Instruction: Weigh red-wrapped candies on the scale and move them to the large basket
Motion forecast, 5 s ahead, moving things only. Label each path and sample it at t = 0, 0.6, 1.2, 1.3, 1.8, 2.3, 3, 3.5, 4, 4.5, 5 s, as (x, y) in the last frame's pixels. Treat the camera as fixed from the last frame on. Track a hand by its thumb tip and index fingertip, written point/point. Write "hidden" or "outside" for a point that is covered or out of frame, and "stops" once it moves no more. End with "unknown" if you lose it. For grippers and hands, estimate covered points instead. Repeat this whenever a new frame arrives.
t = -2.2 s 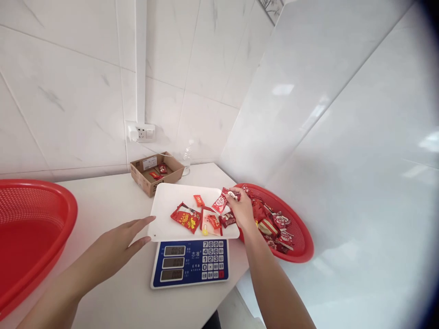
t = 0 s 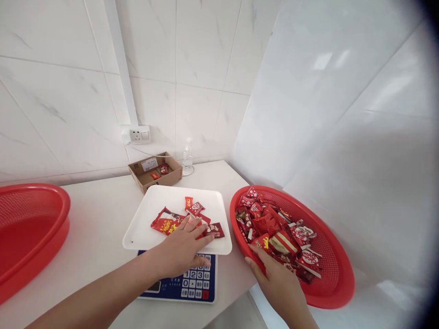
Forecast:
large red and yellow snack packet: (165, 222) (165, 222) (165, 222) (165, 222) (165, 222) (173, 235) (86, 257) outside stops
pale pink packet with red border: (200, 221) (200, 221) (200, 221) (200, 221) (200, 221) (185, 228) (111, 235) (44, 242) stops
dark red candy packet with white lettering: (215, 230) (215, 230) (215, 230) (215, 230) (215, 230) (215, 230) (215, 230) (215, 230) (215, 229) (199, 206) (196, 220)
red candy with white round emblem: (196, 208) (196, 208) (196, 208) (196, 208) (196, 208) (196, 208) (196, 208) (196, 208) (216, 214) (205, 199) (207, 207)
left hand: (213, 264)/(217, 235) (71, 294)/(81, 262) (39, 276)/(42, 244) (60, 267)/(62, 241) (170, 239)/(175, 213) (183, 235)/(189, 223) unknown
right hand: (251, 256)/(248, 246) (247, 254)/(249, 245) (246, 253)/(250, 245) (246, 253)/(249, 245) (245, 250)/(248, 243) stops

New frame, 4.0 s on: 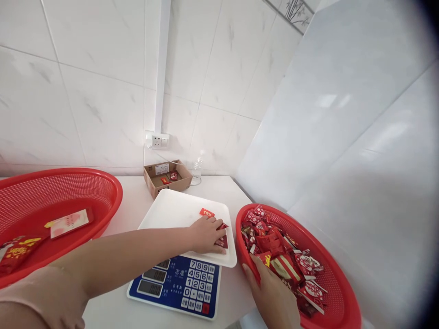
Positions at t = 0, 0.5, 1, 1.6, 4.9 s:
dark red candy packet with white lettering: (222, 239) (208, 215) (204, 228) (196, 243) hidden
red candy with white round emblem: (223, 226) (212, 209) (214, 218) (201, 233) hidden
left hand: (227, 255)/(226, 235) (212, 217)/(211, 209) (216, 223)/(217, 214) (205, 240)/(202, 225) (141, 229)/(149, 212)
right hand: (251, 265)/(251, 258) (251, 265)/(251, 258) (251, 265)/(250, 258) (251, 265)/(252, 258) (256, 228)/(256, 212)

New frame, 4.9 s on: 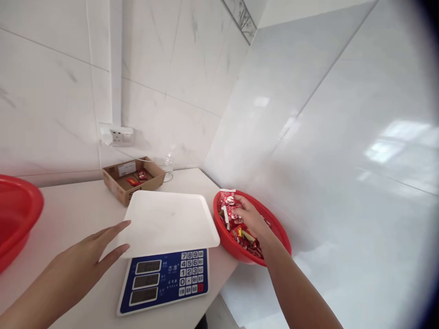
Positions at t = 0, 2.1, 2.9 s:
red candy packet with white edges: (228, 199) (157, 212) (157, 212)
pink-red candy with gold ends: hidden (241, 203) (181, 229)
left hand: (122, 242)/(126, 221) (122, 252)/(129, 227) (123, 255)/(131, 228)
right hand: (233, 210)/(230, 197) (236, 205)/(233, 202) (191, 215)/(186, 194)

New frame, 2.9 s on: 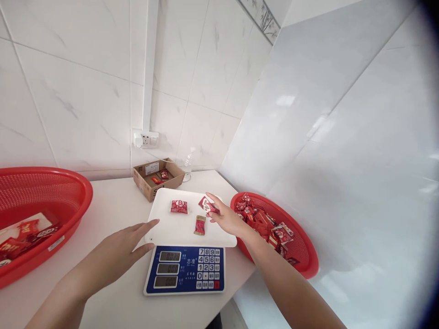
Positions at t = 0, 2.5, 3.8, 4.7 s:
dark red candy packet with white picture: (208, 206) (184, 228) stops
red candy packet with white dots: hidden hidden (210, 220) (200, 216)

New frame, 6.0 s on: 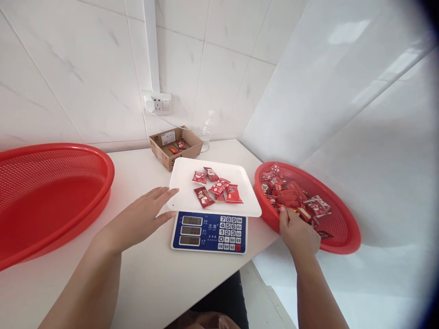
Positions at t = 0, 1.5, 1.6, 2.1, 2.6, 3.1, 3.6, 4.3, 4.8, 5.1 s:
left hand: (175, 209)/(177, 190) (224, 207)/(221, 191) (226, 209)/(225, 192) (220, 182)/(220, 173) (204, 176)/(204, 169) (195, 181)/(197, 180) (211, 187)/(213, 180) (208, 180)/(208, 169) (199, 176)/(198, 165) (198, 178)/(199, 167)

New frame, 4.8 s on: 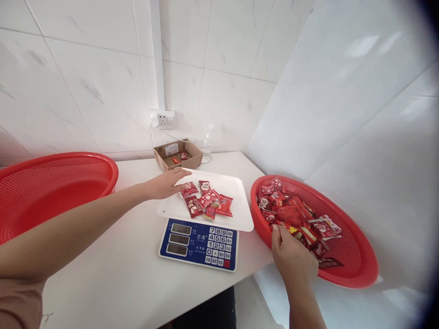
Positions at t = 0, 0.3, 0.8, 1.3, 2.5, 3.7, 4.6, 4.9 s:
red candy packet with white edges: (189, 189) (189, 189) (189, 188) (187, 186) (94, 192) (51, 200) (115, 206) (169, 261)
left hand: (189, 185)/(191, 175) (189, 187)/(193, 177) (189, 193)/(193, 177) (189, 190)/(192, 178) (107, 182)/(98, 182) (71, 186)/(58, 188) (122, 203)/(127, 200) (173, 277)/(175, 251)
right hand: (275, 229)/(274, 233) (275, 229)/(274, 234) (275, 229)/(274, 232) (275, 229)/(274, 232) (276, 229)/(278, 233) (267, 225)/(270, 229) (268, 227)/(271, 230) (262, 230)/(264, 222)

